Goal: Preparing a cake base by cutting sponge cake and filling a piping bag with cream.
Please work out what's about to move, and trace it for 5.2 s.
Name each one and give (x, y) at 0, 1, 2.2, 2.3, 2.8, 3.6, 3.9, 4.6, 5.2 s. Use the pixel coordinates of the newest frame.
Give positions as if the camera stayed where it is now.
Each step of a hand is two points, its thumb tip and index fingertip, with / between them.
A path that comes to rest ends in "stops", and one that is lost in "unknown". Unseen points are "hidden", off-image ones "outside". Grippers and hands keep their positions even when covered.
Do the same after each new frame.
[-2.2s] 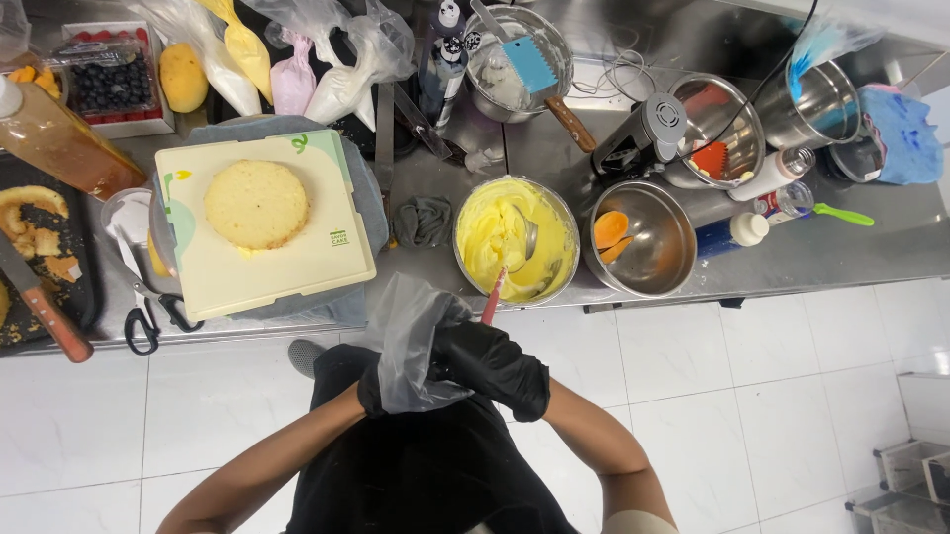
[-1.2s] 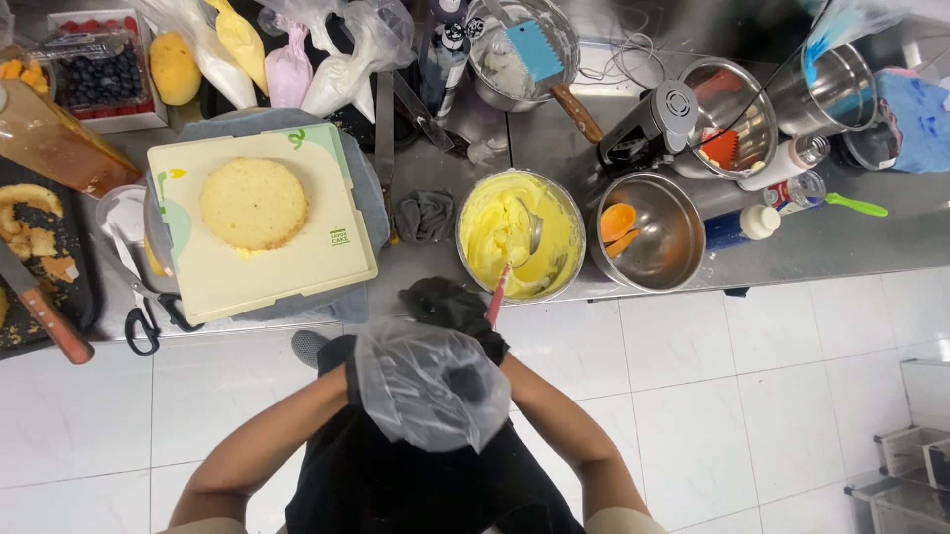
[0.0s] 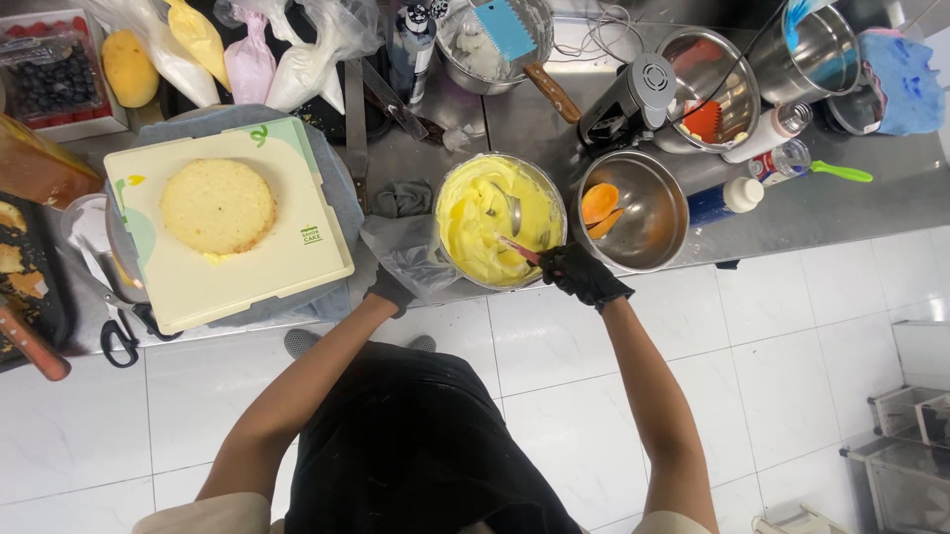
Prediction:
clear plastic piping bag: (408, 255) (412, 249) (403, 271) (405, 271) (408, 264) (425, 289) (429, 287) (428, 263) (418, 285)
spatula with red handle: (514, 246) (485, 302) (485, 265) (492, 270) (471, 318) (492, 270) (515, 257) (540, 345) (559, 310)
left hand: (449, 298)/(441, 257) (440, 265)/(458, 244) (419, 279)/(426, 258) (416, 275)/(427, 257) (455, 291)/(443, 238) (443, 299)/(438, 249) (445, 285)/(450, 241) (463, 296)/(458, 236) (436, 290)/(432, 245)
right hand: (549, 255)/(539, 263) (528, 369)/(519, 327) (514, 291)/(494, 289) (516, 300)/(492, 291) (511, 385)/(500, 341) (517, 290)/(507, 292) (545, 298)/(525, 289) (609, 401)/(599, 373) (604, 334)/(578, 336)

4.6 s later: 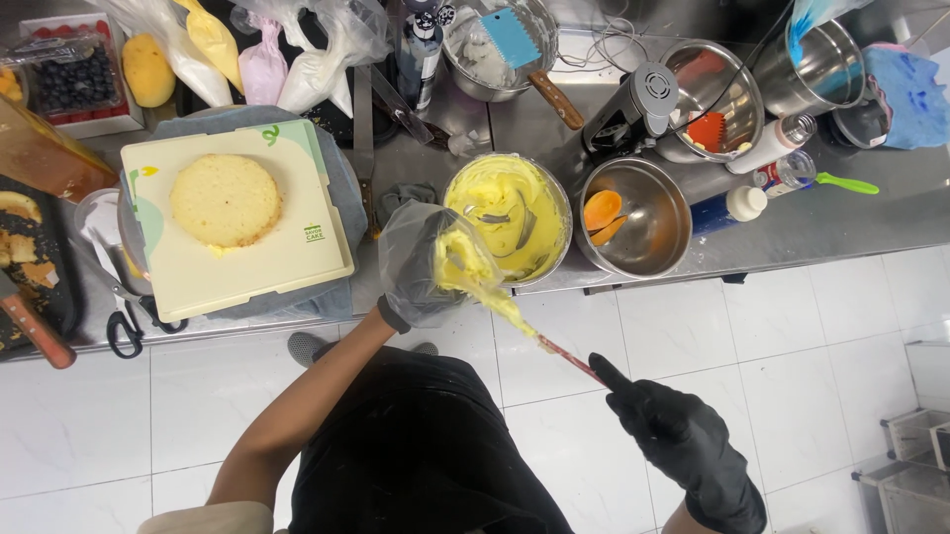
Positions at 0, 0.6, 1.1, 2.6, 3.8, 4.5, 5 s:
clear plastic piping bag: (433, 264) (423, 287) (431, 291) (419, 290) (366, 350) (180, 485) (88, 506)
spatula with red handle: (540, 340) (560, 307) (501, 261) (504, 274) (517, 278) stops
left hand: (466, 297)/(463, 238) (441, 292)/(438, 249) (436, 295)/(439, 254) (454, 298)/(443, 244) (366, 354)/(339, 296) (72, 521)/(128, 450) outside/(58, 505)
right hand: (610, 400)/(600, 372) (606, 334)/(580, 337) (536, 274)/(537, 288) (532, 314)/(508, 301) (446, 327)/(427, 314) (267, 394)/(252, 393) (122, 392)/(112, 372)

